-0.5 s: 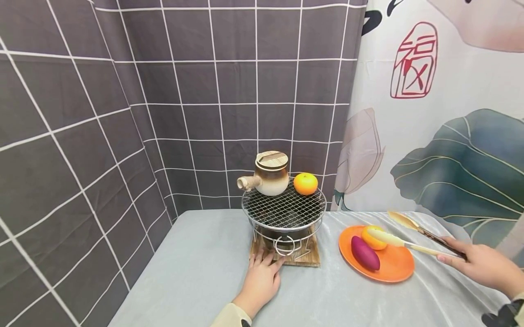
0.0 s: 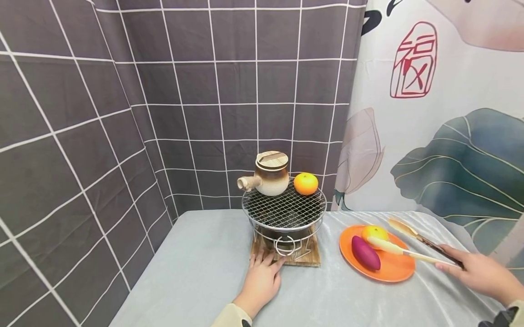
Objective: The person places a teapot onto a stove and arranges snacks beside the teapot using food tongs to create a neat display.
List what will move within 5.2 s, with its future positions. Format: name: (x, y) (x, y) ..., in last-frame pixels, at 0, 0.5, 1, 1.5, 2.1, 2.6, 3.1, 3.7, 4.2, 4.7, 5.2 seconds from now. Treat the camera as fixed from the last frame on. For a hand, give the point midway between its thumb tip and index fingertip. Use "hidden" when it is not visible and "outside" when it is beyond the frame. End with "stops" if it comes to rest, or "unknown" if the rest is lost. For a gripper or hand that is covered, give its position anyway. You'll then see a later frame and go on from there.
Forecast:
metal tongs with cream tips: (420, 254) (415, 257) (415, 256) (416, 253) (415, 238) (408, 223) (394, 211) (374, 203) (359, 206) (351, 210) (349, 210)
orange tangerine: (375, 236) (375, 236) (376, 236) (377, 234) (376, 219) (369, 206) (355, 196) (335, 191) (320, 196) (312, 199) (311, 200)
right hand: (445, 256) (439, 258) (437, 260) (438, 255) (439, 240) (433, 225) (418, 211) (396, 203) (379, 207) (370, 209) (369, 209)

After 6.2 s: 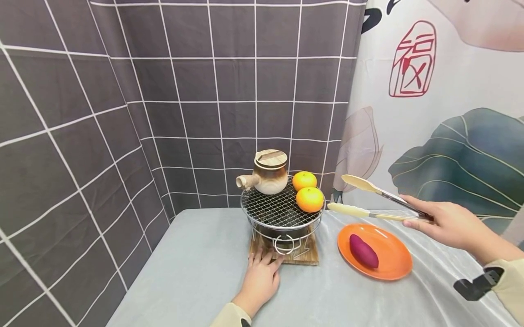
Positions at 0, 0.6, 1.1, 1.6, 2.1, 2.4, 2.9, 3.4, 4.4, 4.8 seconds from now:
metal tongs with cream tips: (383, 214) (403, 237) (398, 260) (399, 268) (399, 266) (399, 260) (406, 240) (409, 222) (388, 197) (367, 194)
purple sweet potato: (363, 252) (363, 252) (363, 252) (364, 250) (362, 247) (363, 241) (367, 222) (367, 205) (342, 184) (321, 182)
right hand: (409, 212) (431, 237) (424, 259) (424, 270) (422, 270) (424, 264) (431, 243) (436, 224) (415, 195) (392, 191)

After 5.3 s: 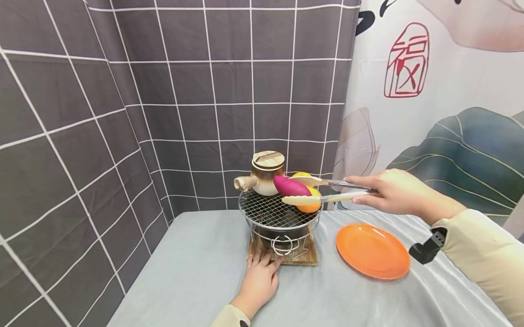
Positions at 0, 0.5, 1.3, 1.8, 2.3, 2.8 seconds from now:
metal tongs with cream tips: (334, 195) (318, 207) (314, 208) (316, 208) (330, 190) (361, 171)
purple sweet potato: (292, 188) (279, 203) (276, 207) stops
right hand: (355, 193) (337, 203) (332, 204) (334, 200) (350, 183) (384, 167)

